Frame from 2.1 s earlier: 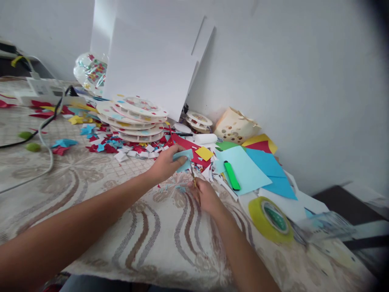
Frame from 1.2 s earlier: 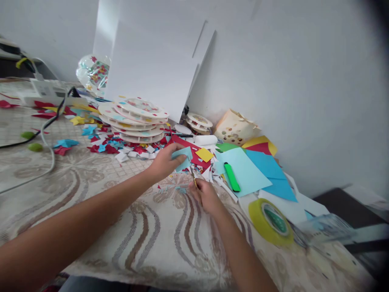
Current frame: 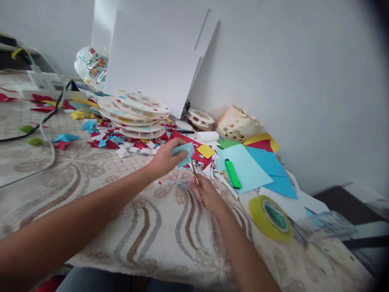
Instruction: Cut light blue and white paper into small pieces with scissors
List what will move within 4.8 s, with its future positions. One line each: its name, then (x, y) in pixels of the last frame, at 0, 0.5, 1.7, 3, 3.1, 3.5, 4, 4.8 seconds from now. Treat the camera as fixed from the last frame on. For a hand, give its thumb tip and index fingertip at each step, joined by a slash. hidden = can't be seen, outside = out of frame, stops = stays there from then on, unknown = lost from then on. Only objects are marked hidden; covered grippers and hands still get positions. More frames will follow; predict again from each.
left hand: (187, 153)/(185, 150) (187, 155)/(187, 152) (188, 156)/(188, 153) (187, 156)/(188, 148) (187, 156)/(188, 148) (185, 151)/(185, 143) (185, 151)/(186, 141) (189, 159)/(190, 146)

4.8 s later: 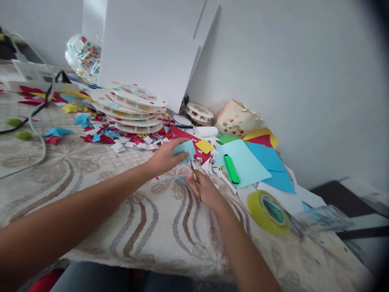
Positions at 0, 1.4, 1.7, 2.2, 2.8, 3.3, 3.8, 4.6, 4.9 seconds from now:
left hand: (186, 154)/(188, 140) (184, 150)/(185, 137) (183, 147)/(183, 135) (186, 154)/(187, 139) (186, 154)/(187, 141) (186, 155)/(187, 142) (185, 154)/(186, 143) (187, 152)/(184, 139) (186, 149)/(181, 152)

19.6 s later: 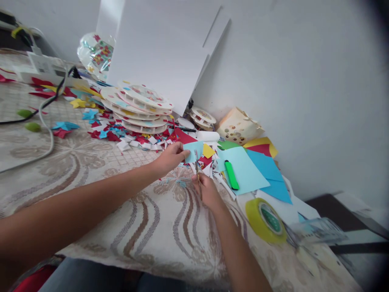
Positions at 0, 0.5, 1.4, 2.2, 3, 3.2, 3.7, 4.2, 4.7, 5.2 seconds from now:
small light blue paper piece: (193, 152) (193, 152) (193, 152) (192, 150) (192, 143) (193, 146) (194, 148) (194, 150) stops

